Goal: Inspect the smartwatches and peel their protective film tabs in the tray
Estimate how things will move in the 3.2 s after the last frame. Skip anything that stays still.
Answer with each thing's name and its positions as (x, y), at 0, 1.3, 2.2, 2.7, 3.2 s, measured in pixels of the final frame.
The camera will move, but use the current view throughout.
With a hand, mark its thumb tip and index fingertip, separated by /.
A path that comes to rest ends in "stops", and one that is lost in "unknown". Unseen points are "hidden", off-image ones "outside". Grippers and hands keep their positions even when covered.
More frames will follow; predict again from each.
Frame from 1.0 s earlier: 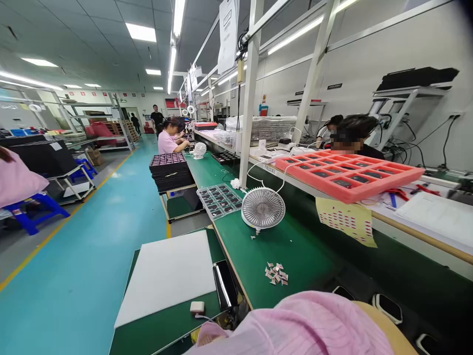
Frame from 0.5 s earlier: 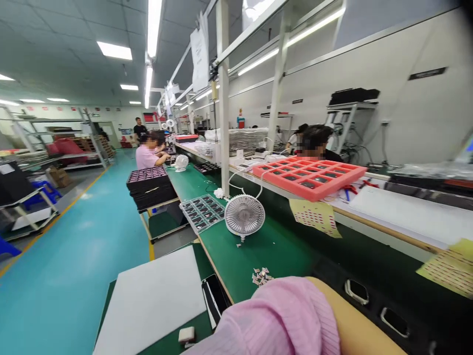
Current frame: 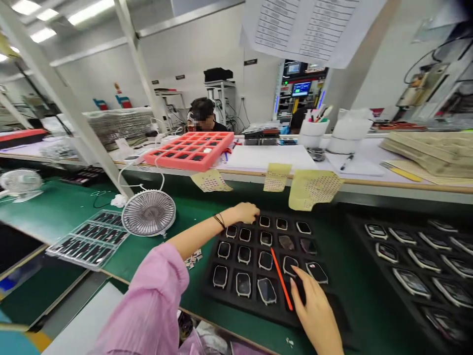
orange plastic pry stick: (282, 279) (279, 267) (305, 259) (361, 281) (361, 295)
stack of silver smartwatches: hidden (245, 216) (256, 211) (266, 218) (284, 219)
left hand: (260, 223)/(262, 222) (241, 224)/(253, 218) (260, 218)/(263, 211) (263, 224)/(272, 219) (281, 226)/(291, 222)
right hand: (291, 284)/(290, 270) (286, 287)/(283, 272) (320, 289)/(305, 274) (369, 312)/(353, 298) (370, 316)/(364, 306)

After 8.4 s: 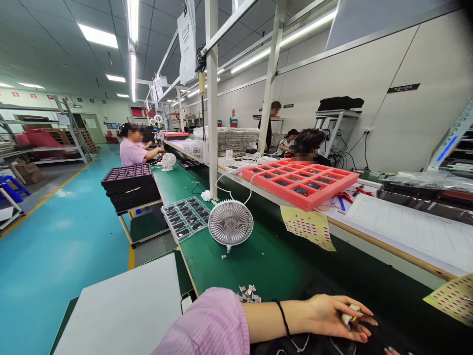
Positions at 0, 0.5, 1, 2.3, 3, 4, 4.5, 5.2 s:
stack of silver smartwatches: (352, 317) (352, 316) hidden outside outside hidden hidden hidden
left hand: (360, 321)/(369, 314) (359, 320)/(368, 312) (360, 316)/(367, 311) outside outside (358, 295)/(368, 291) outside outside

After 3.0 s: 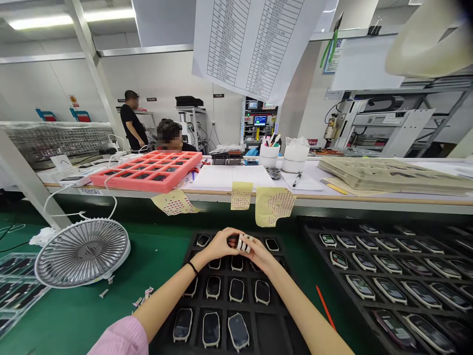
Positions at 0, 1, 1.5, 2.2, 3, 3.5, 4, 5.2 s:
stack of purple and silver smartwatches: hidden hidden hidden (280, 255) (264, 264) (255, 249) (242, 263) (193, 277)
left hand: (239, 251)/(245, 236) (216, 235)/(221, 228) (271, 246)/(274, 241) (282, 267)/(281, 249) (263, 272)/(265, 263) (255, 260)/(257, 250) (239, 269)/(247, 259) (160, 298)/(159, 293)
right hand: (241, 236)/(238, 236) (238, 244)/(237, 231) (213, 280)/(206, 260) (214, 284)/(205, 262) (213, 285)/(204, 266) (202, 307)/(193, 289) (202, 304)/(199, 302) (192, 265)/(186, 265)

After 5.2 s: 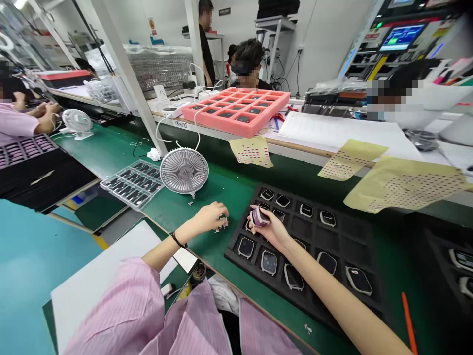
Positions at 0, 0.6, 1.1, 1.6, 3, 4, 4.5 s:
stack of purple and silver smartwatches: (259, 217) (263, 217) (263, 218) (263, 219) (261, 245) (261, 243) (266, 238)
left hand: (228, 220)/(227, 216) (222, 221)/(222, 224) (257, 218)/(251, 218) (256, 218)/(247, 212) (249, 229)/(250, 244) (218, 217)/(220, 222) (252, 228)/(258, 224)
right hand: (260, 208)/(252, 206) (265, 209)/(255, 207) (265, 211)/(258, 203) (264, 212)/(258, 202) (267, 240)/(261, 218) (268, 234)/(263, 216) (272, 231)/(271, 216)

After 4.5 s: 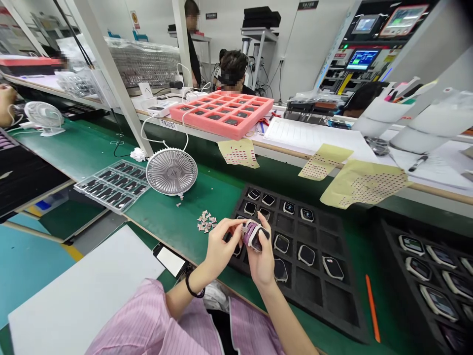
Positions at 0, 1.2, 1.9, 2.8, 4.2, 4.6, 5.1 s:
left hand: (241, 226)/(247, 223) (238, 233)/(249, 227) (208, 224)/(211, 227) (251, 226)/(247, 229) (249, 226)/(248, 229) (251, 229)/(250, 231) (250, 231)/(254, 230)

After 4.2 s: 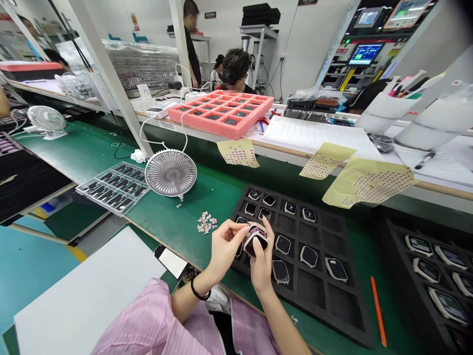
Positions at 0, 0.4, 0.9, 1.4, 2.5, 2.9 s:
stack of purple and silver smartwatches: (255, 241) (258, 242) (257, 243) (251, 238) (250, 245) (246, 252)
left hand: (248, 228)/(248, 231) (250, 231)/(250, 234) (250, 233)/(254, 231) (235, 229)/(245, 229) (242, 242)/(248, 245) (243, 250)/(246, 254)
right hand: (255, 238)/(263, 220) (263, 237)/(265, 217) (258, 240)/(267, 221) (252, 235)/(260, 218) (249, 230)/(236, 229) (245, 236)/(236, 247)

